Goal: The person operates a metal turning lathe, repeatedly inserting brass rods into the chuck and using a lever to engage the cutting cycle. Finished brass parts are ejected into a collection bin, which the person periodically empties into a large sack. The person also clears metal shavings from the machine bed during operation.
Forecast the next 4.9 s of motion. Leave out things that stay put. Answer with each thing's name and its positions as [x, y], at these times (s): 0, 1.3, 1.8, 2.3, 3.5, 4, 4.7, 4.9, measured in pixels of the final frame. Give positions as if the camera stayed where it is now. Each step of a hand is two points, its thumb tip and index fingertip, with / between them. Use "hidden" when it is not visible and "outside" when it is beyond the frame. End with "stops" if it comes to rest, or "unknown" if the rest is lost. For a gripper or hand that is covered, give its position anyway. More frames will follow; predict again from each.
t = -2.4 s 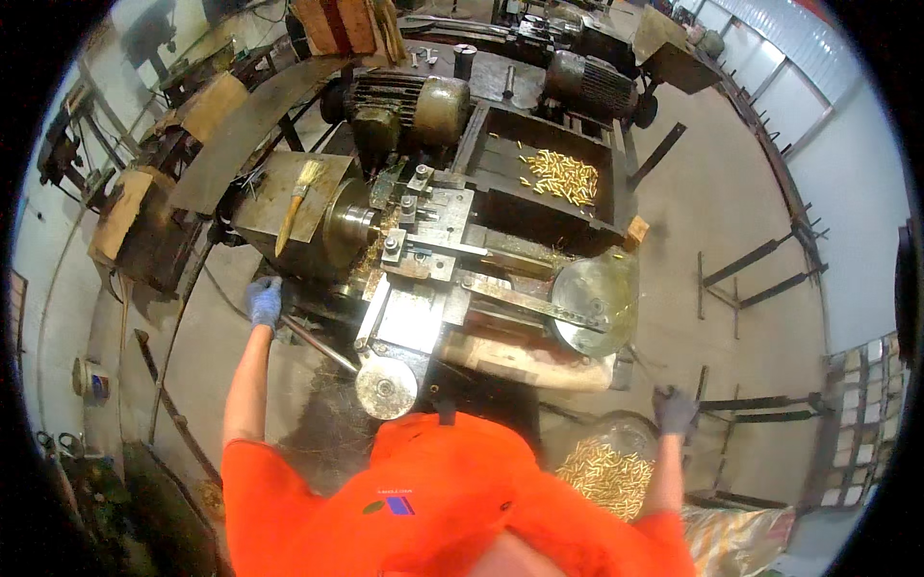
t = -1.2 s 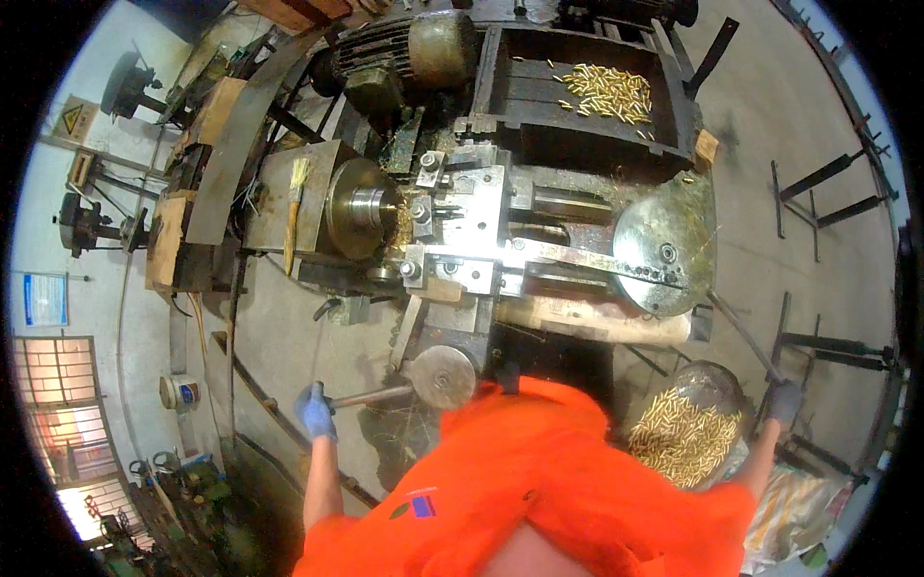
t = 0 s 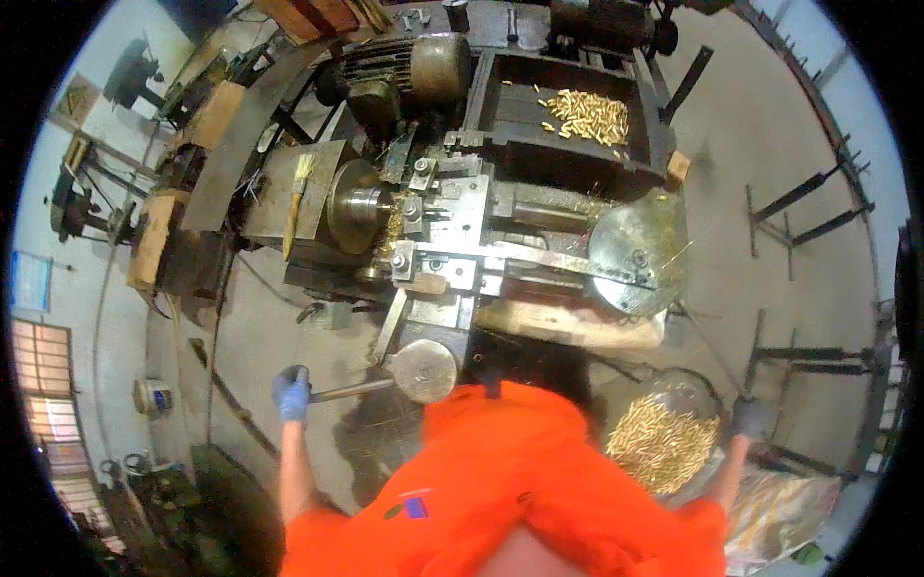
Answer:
short chrome feed lever with black grip: [341, 391] [357, 375] stops
left hand: [304, 369]/[305, 370] [332, 344]/[329, 340] stops
right hand: [742, 397]/[748, 406] [740, 393]/[750, 405] [739, 397]/[751, 408] [737, 396]/[748, 410] [728, 411]/[738, 422] [724, 411]/[735, 422] [718, 420]/[731, 431] [717, 421]/[730, 432]

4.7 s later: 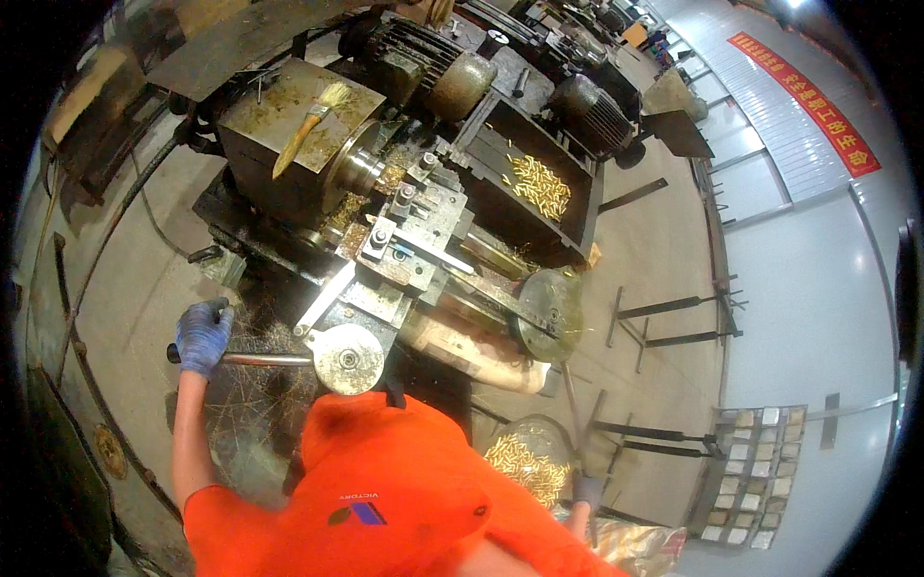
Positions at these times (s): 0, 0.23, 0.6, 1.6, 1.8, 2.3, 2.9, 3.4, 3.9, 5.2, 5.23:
short chrome feed lever with black grip: [244, 358] [244, 357] [244, 356] [243, 356] [231, 355] [232, 370] [243, 433] [242, 433] [274, 404] [293, 399] [293, 399]
long steel feed lever on round disc: [575, 421] [574, 422] [574, 425] [564, 428] [570, 412] [616, 339] [618, 379] [614, 390] [590, 405] [585, 425] [585, 425]
left hand: [228, 309]/[222, 306] [228, 309]/[222, 304] [228, 309]/[224, 303] [229, 310]/[224, 303] [189, 304]/[184, 299] [193, 338]/[192, 346] [210, 432]/[216, 444] [211, 435]/[213, 446] [293, 393]/[280, 394] [321, 398]/[309, 389] [321, 398]/[310, 390]
right hand: [575, 472]/[586, 482] [574, 473]/[585, 483] [569, 479]/[581, 487] [559, 462]/[573, 466] [569, 420]/[576, 428] [615, 334]/[624, 337] [611, 364]/[615, 374] [612, 375]/[613, 388] [591, 407]/[598, 416] [601, 462]/[607, 470] [600, 463]/[606, 471]

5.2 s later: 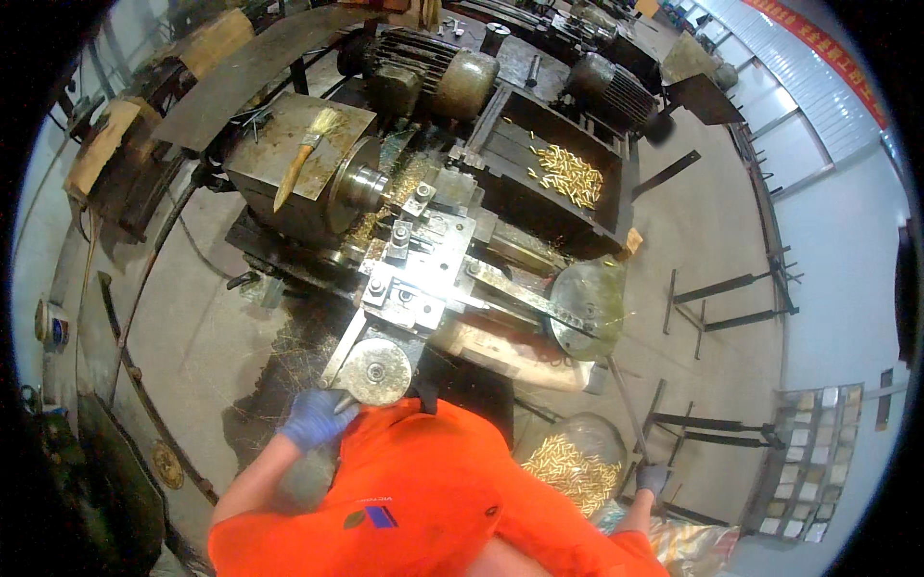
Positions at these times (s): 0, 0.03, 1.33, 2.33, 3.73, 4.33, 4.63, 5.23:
short chrome feed lever with black grip: [332, 413] [331, 413] [333, 412] [301, 436] [291, 312] [311, 313] stops
long steel feed lever on round disc: [632, 420] [632, 420] [619, 432] [622, 396] [592, 415] [662, 321] [673, 312] [673, 312]
left hand: [359, 410]/[348, 402] [359, 410]/[348, 402] [356, 410]/[345, 406] [266, 430]/[269, 431] [261, 239]/[259, 242] [276, 256]/[276, 253] [258, 286]/[248, 275] [262, 294]/[257, 291]
right hand: [646, 458]/[653, 466] [646, 459]/[652, 467] [624, 480]/[630, 488] [611, 395]/[624, 396] [587, 418]/[597, 428] [635, 323]/[652, 310] [627, 354]/[644, 350] [471, 212]/[485, 207]

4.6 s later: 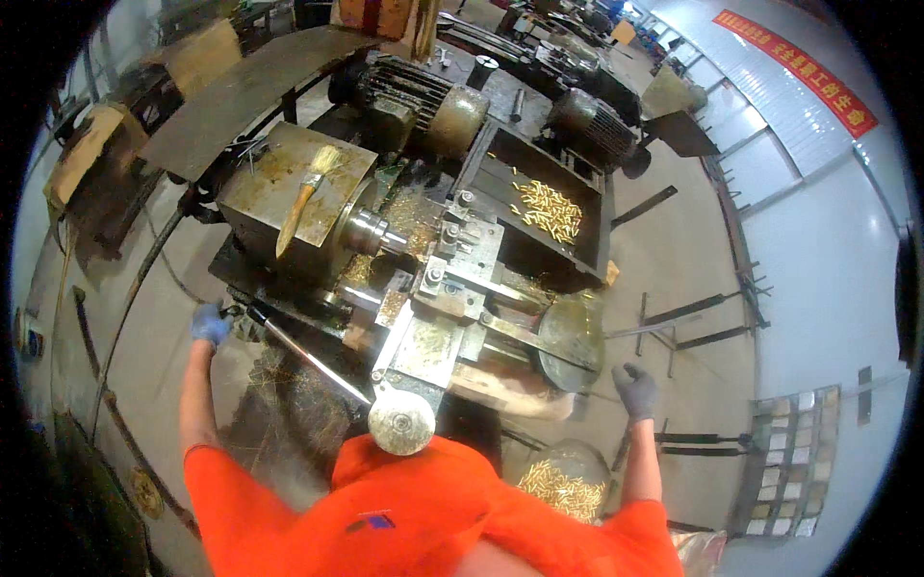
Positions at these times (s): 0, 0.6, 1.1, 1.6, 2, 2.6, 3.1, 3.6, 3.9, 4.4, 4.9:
long steel collet clamp lever: [123, 310] [123, 310] [123, 310] [123, 310] [123, 310] [123, 310] [131, 312] [164, 333] [166, 342] [174, 352] [174, 352]
wooden-handled paintbrush: [305, 195] [305, 195] [305, 195] [305, 195] [305, 195] [305, 195] [305, 195] [305, 195] [305, 195] [300, 206] [289, 178]
small brass rod: [387, 242] [387, 242] [387, 242] [387, 242] [387, 242] [387, 242] [386, 239] [385, 236] [479, 236] hidden hidden
left hand: [234, 316]/[222, 303] [237, 324]/[231, 321] [214, 355]/[210, 352] [193, 323]/[191, 316] [201, 342]/[198, 335] [180, 321]/[177, 308] [119, 335]/[114, 342] [145, 364]/[151, 382] [161, 367]/[162, 371] [297, 238]/[283, 213] [303, 182]/[292, 185]
right hand: [615, 371]/[629, 366] [482, 245]/[492, 238] [493, 265]/[512, 263] [479, 266]/[485, 250] [498, 282]/[504, 263] [494, 269]/[508, 254] [386, 280]/[403, 247] [370, 270]/[394, 251] [471, 256]/[483, 251] [497, 380]/[505, 362] [512, 401]/[522, 389]

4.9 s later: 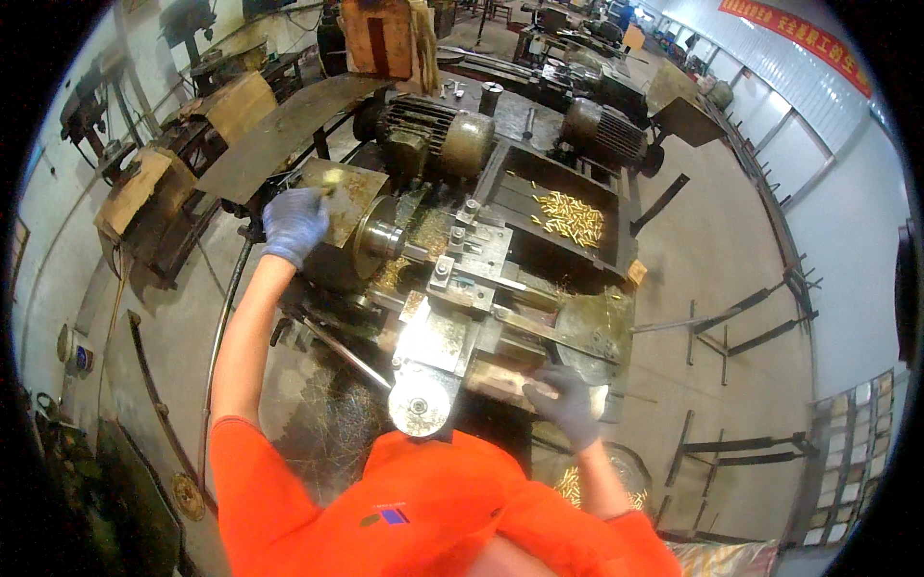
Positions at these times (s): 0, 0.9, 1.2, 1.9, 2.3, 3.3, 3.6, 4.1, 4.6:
wooden-handled paintbrush: [316, 196] [429, 189] [428, 214] [328, 189] stops
small brass rod: hidden hidden hidden hidden hidden [576, 464] [591, 421] [520, 355] [499, 340]
left hand: [330, 200]/[322, 204] [436, 194]/[432, 193] [432, 217]/[426, 217] [315, 204]/[309, 187] [300, 210]/[293, 188] [251, 242]/[253, 220] [395, 311]/[399, 294] [513, 351]/[527, 366] [516, 355]/[508, 359]
right hand: [530, 389]/[540, 378] [542, 407]/[552, 402] [548, 417]/[556, 413] [599, 431]/[602, 431] [593, 471]/[601, 476] [580, 465]/[585, 475] [591, 440]/[595, 428] [514, 398]/[534, 368] [501, 385]/[512, 370]

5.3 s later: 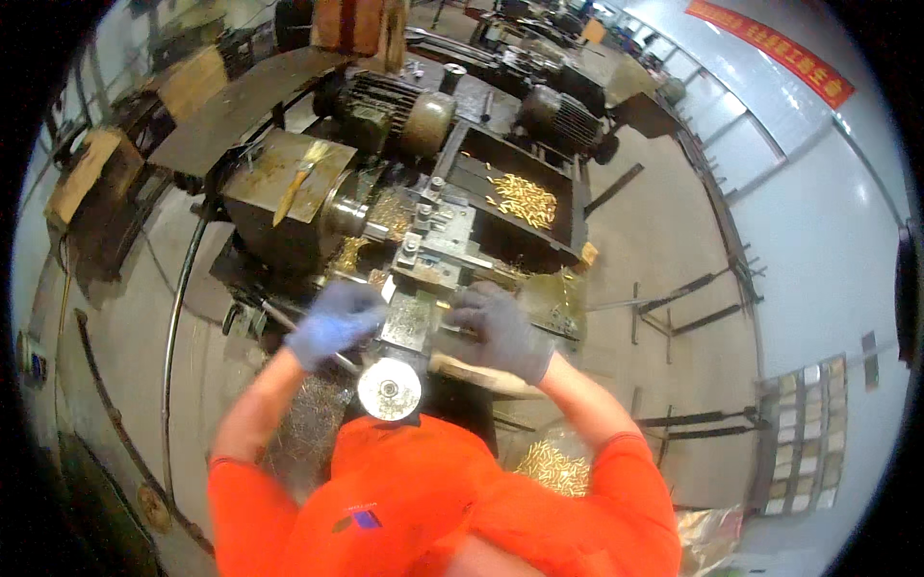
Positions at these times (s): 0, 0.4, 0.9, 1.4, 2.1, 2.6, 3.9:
long steel feed lever on round disc: [642, 301] [642, 301] [642, 301] [642, 301] [642, 301] [642, 301] [617, 430]
long steel collet clamp lever: [172, 332] [172, 321] [173, 329] [169, 317] [127, 315] stops
small brass rod: [443, 304] [370, 232] [370, 227] [380, 231] [352, 232] stops
left hand: [382, 313]/[378, 312] [161, 367]/[159, 370] [174, 376]/[167, 381] [155, 383]/[146, 377] [205, 319]/[194, 315] [216, 314]/[210, 313] [243, 270]/[242, 271]
right hand: [443, 344]/[452, 325] [371, 255]/[394, 242] [366, 260]/[377, 242] [361, 260]/[385, 244] [432, 278]/[441, 255] [581, 340]/[587, 338] [629, 457]/[636, 465]

